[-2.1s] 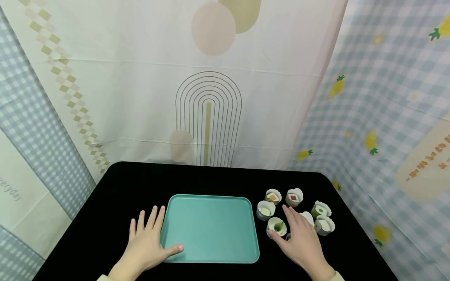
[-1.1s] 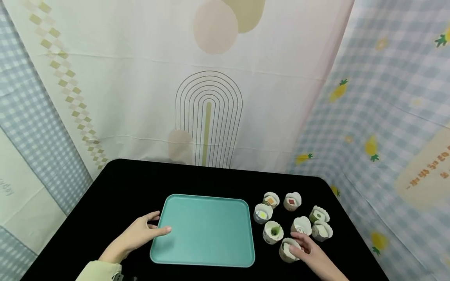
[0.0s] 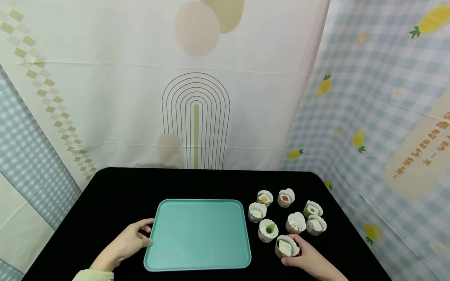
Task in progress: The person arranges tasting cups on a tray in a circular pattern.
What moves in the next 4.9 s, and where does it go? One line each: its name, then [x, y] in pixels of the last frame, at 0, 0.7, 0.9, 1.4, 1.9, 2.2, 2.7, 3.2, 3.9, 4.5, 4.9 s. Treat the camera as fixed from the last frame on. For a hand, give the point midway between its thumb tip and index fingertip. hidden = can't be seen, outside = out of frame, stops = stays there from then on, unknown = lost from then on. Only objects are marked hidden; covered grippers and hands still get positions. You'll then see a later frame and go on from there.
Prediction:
paper cup with white square piece: [286, 247] [286, 247] [287, 247] [287, 245] [288, 236] [282, 229] [257, 219] [239, 216] [219, 213] [218, 215] [215, 213]
right hand: [285, 247] [284, 247] [284, 247] [285, 244] [285, 236] [277, 230] [253, 219] [235, 215] [217, 216] [217, 217] [218, 213]

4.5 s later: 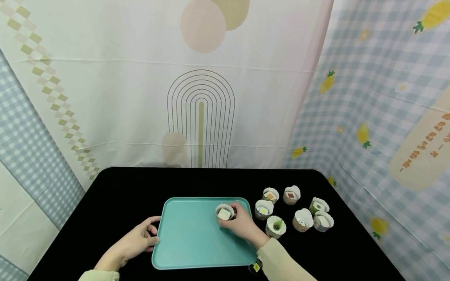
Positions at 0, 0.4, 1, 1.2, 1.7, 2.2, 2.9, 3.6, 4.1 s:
paper cup with white square piece: [225, 213] [223, 210] [213, 203] stops
right hand: [224, 215] [225, 210] [217, 205] [217, 204] [219, 203] [236, 204] [272, 211] [276, 220] [272, 229]

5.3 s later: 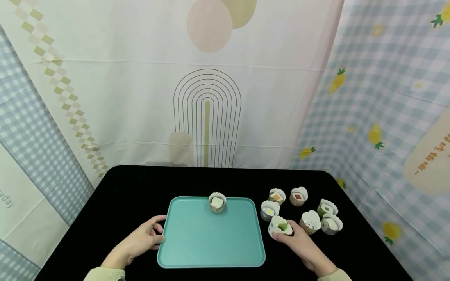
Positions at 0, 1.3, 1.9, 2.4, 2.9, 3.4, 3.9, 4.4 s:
paper cup with green topping: [280, 228] [247, 213] [235, 213] [233, 213] stops
right hand: [277, 228] [244, 213] [232, 214] [231, 214] [230, 213] [232, 211] [247, 208] [267, 203]

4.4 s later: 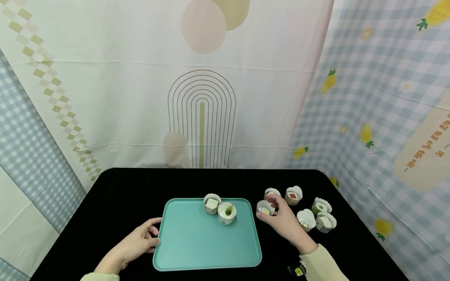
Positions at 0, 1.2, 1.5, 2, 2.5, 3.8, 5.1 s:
paper cup with yellow-centered piece: [265, 210] [263, 211] [263, 212] [263, 214] [265, 215] [239, 229] [231, 230]
right hand: [263, 203] [265, 214] [263, 215] [262, 216] [262, 216] [238, 230] [236, 228]

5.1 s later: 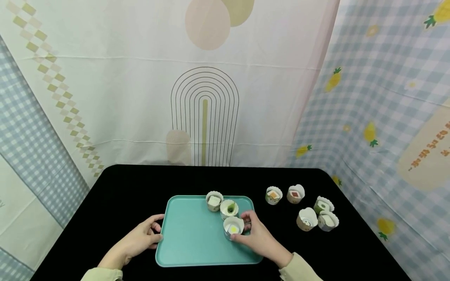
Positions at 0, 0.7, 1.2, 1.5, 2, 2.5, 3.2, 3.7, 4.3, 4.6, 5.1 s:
paper cup with round sushi roll: [307, 219] [307, 219] [307, 219] [307, 219] [305, 217] [293, 213] [285, 218] [277, 218] [244, 230] [238, 243] [237, 249]
right hand: [238, 226] [268, 220] [297, 228] [305, 233] [306, 225] [297, 217] [283, 220] [274, 219] [240, 230] [234, 246] [233, 253]

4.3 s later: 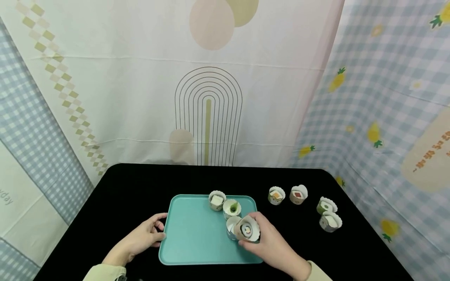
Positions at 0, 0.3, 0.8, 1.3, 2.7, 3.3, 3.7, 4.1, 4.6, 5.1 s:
paper cup with round sushi roll: [247, 229] [241, 243] [239, 249] [235, 249] [220, 241] stops
right hand: [242, 230] [236, 245] [236, 253] [242, 249] [234, 246] [264, 228] [293, 215] [314, 209] [333, 207] unknown

